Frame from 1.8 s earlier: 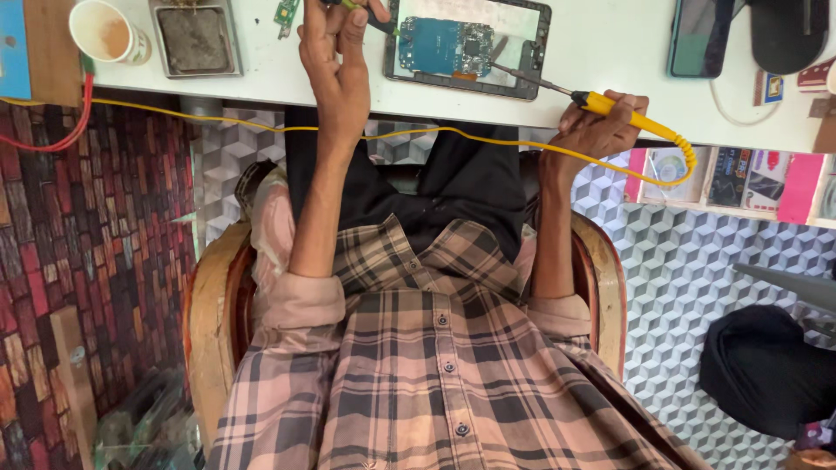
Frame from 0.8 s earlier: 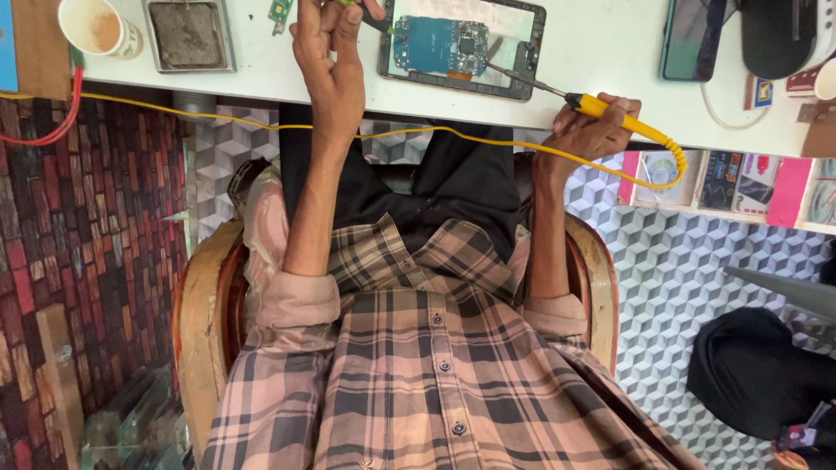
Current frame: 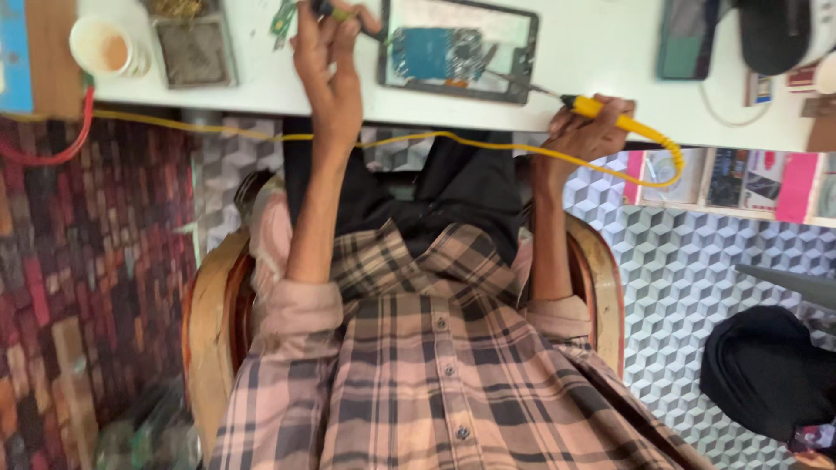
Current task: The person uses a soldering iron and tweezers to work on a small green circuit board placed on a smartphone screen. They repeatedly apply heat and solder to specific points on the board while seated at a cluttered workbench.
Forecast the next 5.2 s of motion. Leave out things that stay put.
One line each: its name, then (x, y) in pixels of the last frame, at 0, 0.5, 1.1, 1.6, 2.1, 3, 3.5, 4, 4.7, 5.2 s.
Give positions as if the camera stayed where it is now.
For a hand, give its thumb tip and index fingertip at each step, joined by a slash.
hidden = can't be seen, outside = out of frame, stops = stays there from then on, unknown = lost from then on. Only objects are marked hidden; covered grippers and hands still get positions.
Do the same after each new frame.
yellow soldering iron: (588, 107) (598, 85) (611, 83) (593, 93) (600, 72) (589, 76) (595, 21) (585, 37) (596, 83) (585, 91)
left hand: (349, 24)/(346, 10) (353, 4)/outside (351, 5)/(352, 5) (348, 12)/(348, 11) (350, 16)/(353, 17) (356, 20)/(359, 23) (362, 18)/(363, 18) (355, 10)/(355, 13) stops
right hand: (624, 104)/(596, 104) (634, 87)/(606, 70) (651, 68)/(621, 80) (632, 79)/(600, 89) (640, 68)/(600, 67) (625, 62)/(592, 71) outside/(587, 26) (573, 9)/(587, 44) (631, 76)/(602, 84) (623, 74)/(592, 88)

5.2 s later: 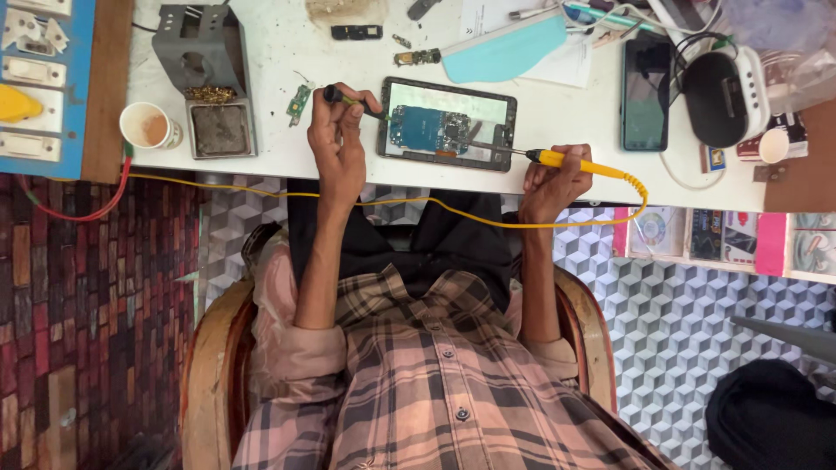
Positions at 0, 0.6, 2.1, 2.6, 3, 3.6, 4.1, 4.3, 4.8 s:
yellow soldering iron: (551, 158) (558, 165) (550, 164) (545, 167) (524, 156) (512, 148) (557, 165) (578, 158) (554, 156)
right hand: (581, 145)/(557, 156) (589, 156)/(568, 163) (581, 154)/(559, 161) (574, 155)/(556, 163) (529, 133)/(534, 162) (505, 125)/(520, 148) (590, 158)/(569, 163) (614, 153)/(584, 155) (587, 143)/(566, 156)

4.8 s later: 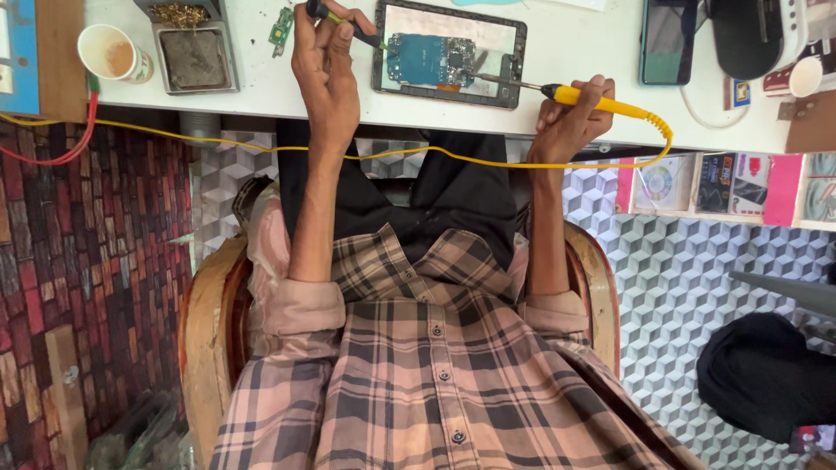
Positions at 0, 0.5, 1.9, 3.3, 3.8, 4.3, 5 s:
yellow soldering iron: (567, 95) (567, 90) (539, 75) (531, 75) (537, 84) (545, 44) (581, 70)
left hand: (348, 22)/(348, 16) (341, 26)/(343, 21) (349, 27)/(349, 6) (349, 25)/(345, 5) (349, 22)/outside (344, 18)/(344, 20) (353, 29)/(357, 32)
right hand: (604, 79)/(580, 96) (604, 75)/(578, 92) (564, 31)/(558, 83) (559, 49)/(553, 88) (570, 59)/(555, 96) outside/(558, 57) (589, 65)/(582, 59)

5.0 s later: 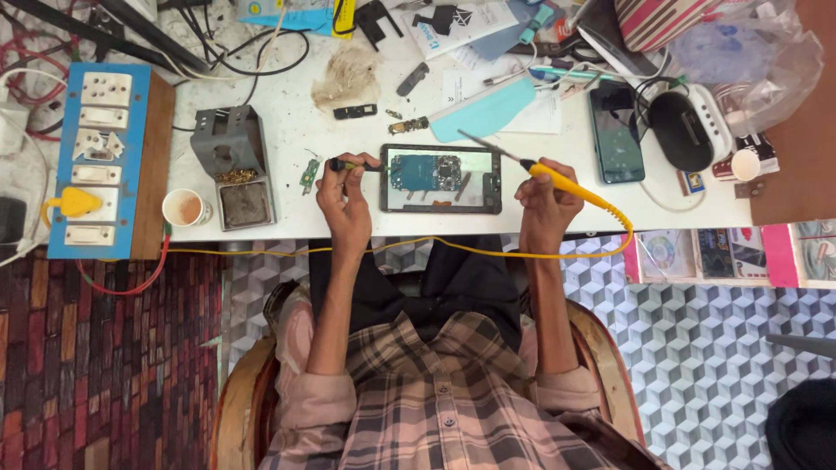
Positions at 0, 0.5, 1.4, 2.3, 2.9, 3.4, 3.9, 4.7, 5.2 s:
yellow soldering iron: (541, 171) (528, 189) (531, 188) (527, 189) (525, 184) stops
right hand: (546, 168)/(541, 163) (547, 177)/(529, 184) (550, 178)/(528, 185) (547, 176)/(526, 186) (542, 173)/(522, 182) stops

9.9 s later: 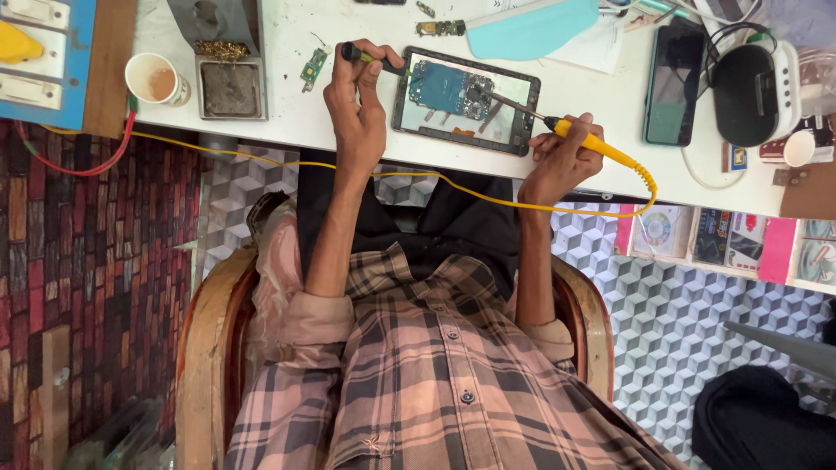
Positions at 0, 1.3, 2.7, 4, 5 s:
yellow soldering iron: (566, 128) (565, 127) (573, 95) (580, 132) (566, 128)
right hand: (591, 116)/(564, 125) (588, 115)/(563, 125) (594, 67)/(573, 98) (611, 121)/(582, 129) (594, 113)/(569, 125)

